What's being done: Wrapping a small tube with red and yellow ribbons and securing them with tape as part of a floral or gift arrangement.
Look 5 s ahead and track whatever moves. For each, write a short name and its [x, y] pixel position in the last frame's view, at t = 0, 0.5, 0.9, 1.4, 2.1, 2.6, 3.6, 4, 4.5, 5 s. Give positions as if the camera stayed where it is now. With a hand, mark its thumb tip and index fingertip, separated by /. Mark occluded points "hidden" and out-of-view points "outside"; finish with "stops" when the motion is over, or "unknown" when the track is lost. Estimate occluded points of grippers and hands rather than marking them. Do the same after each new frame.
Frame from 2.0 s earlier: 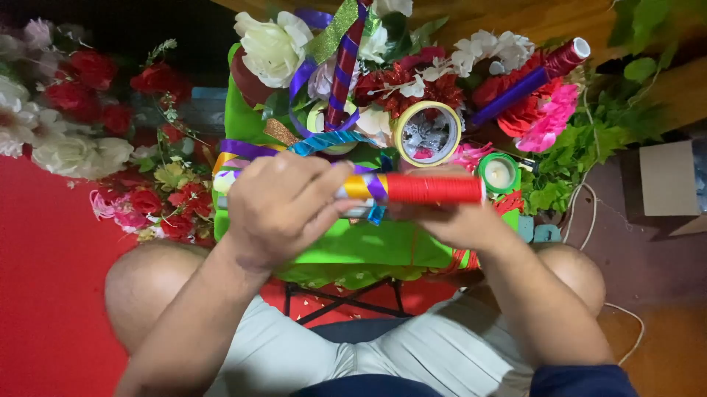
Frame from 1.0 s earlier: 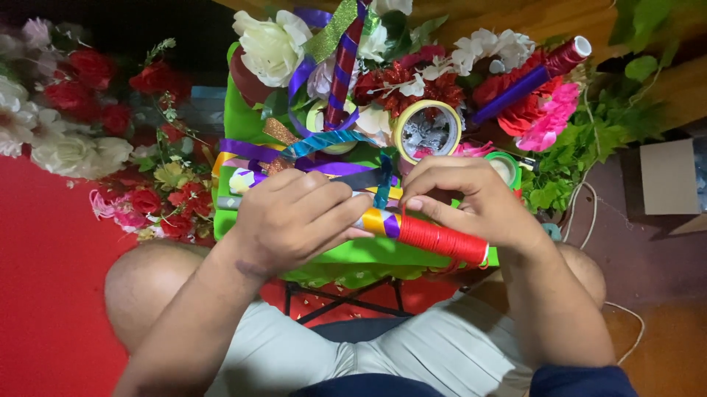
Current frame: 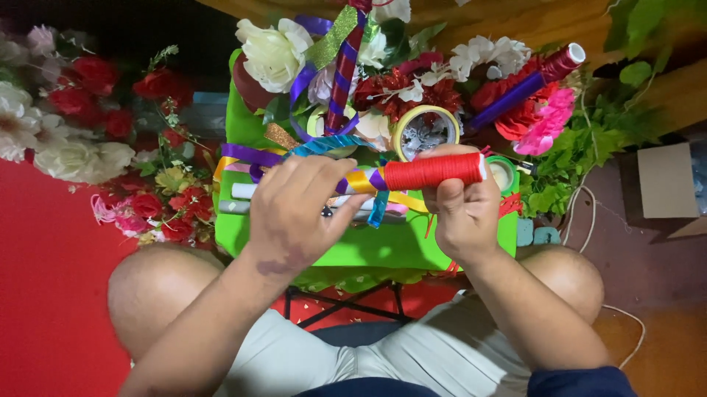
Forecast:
ribbon-wrapped tube with red handle: [365, 181] [346, 208] [345, 208] [340, 211] [340, 214] [340, 214] [334, 213] [343, 209] [342, 212] [348, 199]
red cord: [430, 223] [412, 199] [414, 198] [401, 207] [396, 213] [400, 208] [392, 219] [404, 200] [403, 202] [423, 220]
left hand: [368, 197]/[358, 164] [354, 203]/[364, 220] [362, 201]/[365, 218] [361, 212]/[362, 225] [372, 218]/[365, 226] [369, 213]/[364, 229] [371, 219]/[356, 224] [358, 211]/[369, 222] [363, 210]/[373, 214] [360, 212]/[356, 189]
right hand: [455, 182]/[429, 154] [419, 211]/[400, 178] [422, 209]/[400, 178] [403, 218]/[387, 187] [396, 225]/[385, 194] [403, 220]/[387, 189] [392, 233]/[378, 204] [417, 206]/[398, 177] [413, 209]/[395, 181] [434, 188]/[406, 164]

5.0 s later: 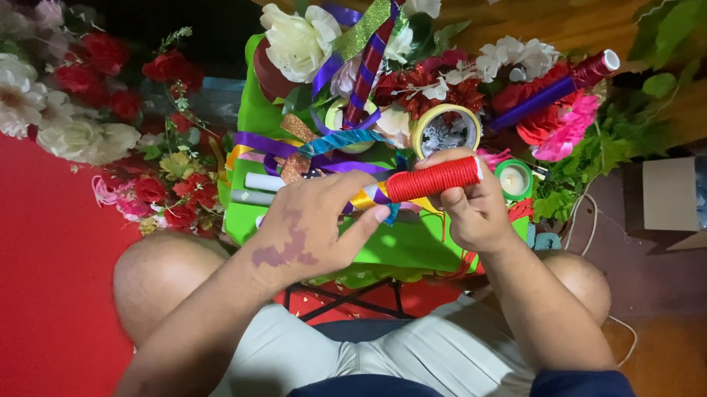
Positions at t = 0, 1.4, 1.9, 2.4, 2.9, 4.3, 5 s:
ribbon-wrapped tube with red handle: [368, 195] [382, 229] [362, 171] [370, 175] [377, 206] [373, 251] [375, 242]
red cord: [442, 221] [420, 212] [391, 194] [395, 203] [419, 206] [419, 245] [417, 254]
left hand: [382, 210]/[377, 186] [408, 254]/[390, 220] [381, 186]/[359, 165] [384, 188]/[389, 155] [400, 218]/[391, 195] [394, 280]/[409, 249] [396, 244]/[396, 235]
right hand: [457, 189]/[427, 163] [422, 195]/[418, 195] [395, 206]/[391, 207] [399, 214]/[394, 216] [428, 190]/[425, 194] [459, 258]/[431, 245] [474, 351]/[423, 253]

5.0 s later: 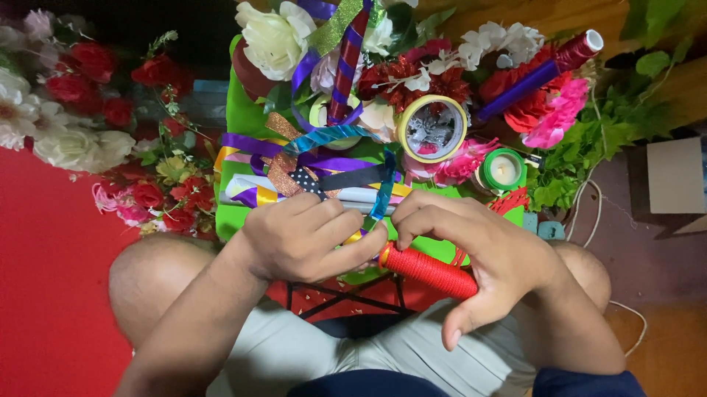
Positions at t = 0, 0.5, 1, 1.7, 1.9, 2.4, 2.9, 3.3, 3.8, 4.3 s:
left hand: [376, 240]/[378, 231] [377, 245]/[377, 231] [376, 254]/[375, 230] [378, 248]/[377, 227] stops
right hand: [452, 345]/[403, 247] [449, 339]/[402, 248] [448, 341]/[395, 246] [444, 335]/[416, 258] [442, 330]/[416, 252] [439, 326]/[410, 250] [441, 325]/[409, 250] [442, 326]/[407, 251] [436, 318]/[408, 254] [442, 320]/[420, 253]

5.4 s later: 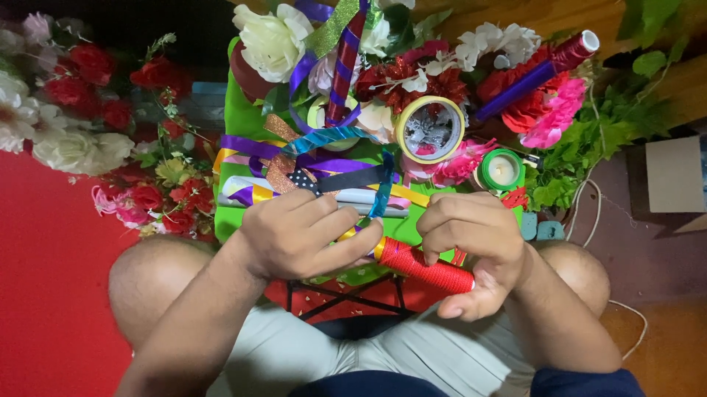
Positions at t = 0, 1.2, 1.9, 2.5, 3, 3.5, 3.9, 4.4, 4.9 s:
ribbon-wrapped tube with red handle: [349, 234] [355, 219] [353, 206] [353, 206] [355, 209] stops
red cord: [413, 257] [412, 241] [400, 220] [397, 220] [395, 222] stops
left hand: [375, 251]/[375, 228] [380, 246]/[383, 215] [372, 228]/[377, 202] [373, 227]/[379, 201] [376, 231]/[382, 205] stops
right hand: [444, 312]/[427, 259] [449, 274]/[421, 239] [433, 242]/[407, 223] [436, 244]/[403, 225] [437, 250]/[403, 226] [437, 255]/[399, 225] [437, 257]/[400, 227] [437, 256]/[400, 224] [433, 260]/[393, 227]

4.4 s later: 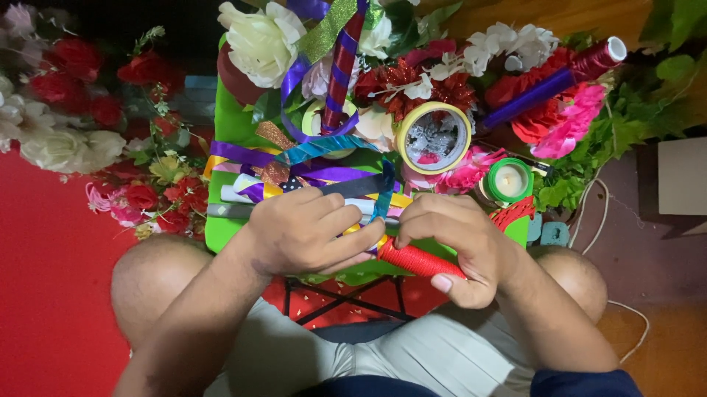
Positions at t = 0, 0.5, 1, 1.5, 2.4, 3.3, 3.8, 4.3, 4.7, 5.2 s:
ribbon-wrapped tube with red handle: [353, 230] [353, 233] [352, 232] [352, 235] [352, 239] [355, 242] [347, 185] [363, 196] [374, 219] [361, 219]
red cord: [393, 246] [390, 247] [387, 246] [388, 247] [388, 245] [399, 241] [377, 205] [388, 196] [400, 216] [399, 218]
left hand: [374, 256]/[384, 226] [371, 256]/[381, 228] [369, 255]/[380, 228] [370, 258]/[379, 232] [371, 257]/[375, 234] [376, 267]/[385, 238] [363, 201]/[363, 163] [372, 211]/[370, 180] [386, 234]/[388, 201] [378, 242]/[396, 206]
right hand: [438, 284]/[400, 245] [434, 289]/[392, 248] [433, 290]/[389, 249] [429, 303]/[387, 248] [422, 316]/[385, 242] [413, 228]/[407, 228] [383, 216]/[377, 217] [398, 204]/[393, 207] [400, 201]/[405, 205] [398, 207]/[396, 210]

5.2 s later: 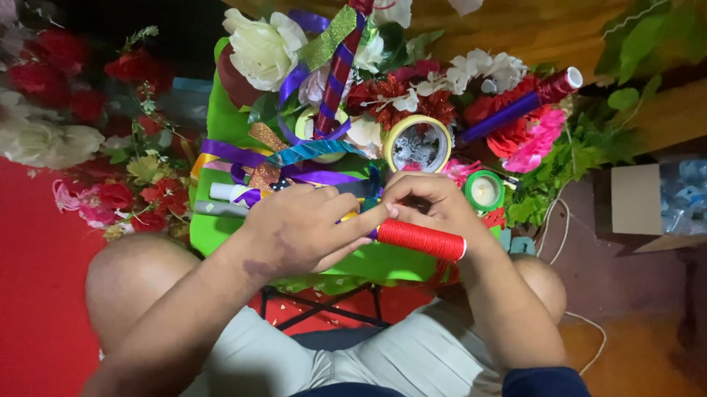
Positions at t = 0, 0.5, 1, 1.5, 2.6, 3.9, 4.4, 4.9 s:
ribbon-wrapped tube with red handle: [351, 218] [338, 185] [349, 206] [358, 207] [351, 146] [378, 132] [380, 131] [372, 124]
red cord: [386, 221] [366, 200] [384, 207] [390, 210] [388, 196] [372, 197] [371, 198] [382, 193]
left hand: [366, 240]/[385, 207] [355, 197]/[358, 164] [362, 222]/[368, 202] [364, 212]/[375, 201] [388, 205]/[380, 182] [355, 187]/[381, 174] [356, 189]/[380, 181] [366, 193]/[381, 155]
right hand: [385, 210]/[383, 213] [368, 214]/[366, 207] [396, 200]/[390, 204] [396, 201]/[394, 201] [397, 192]/[405, 198] [384, 193]/[387, 195] [381, 196]/[384, 198] [395, 193]/[402, 193]

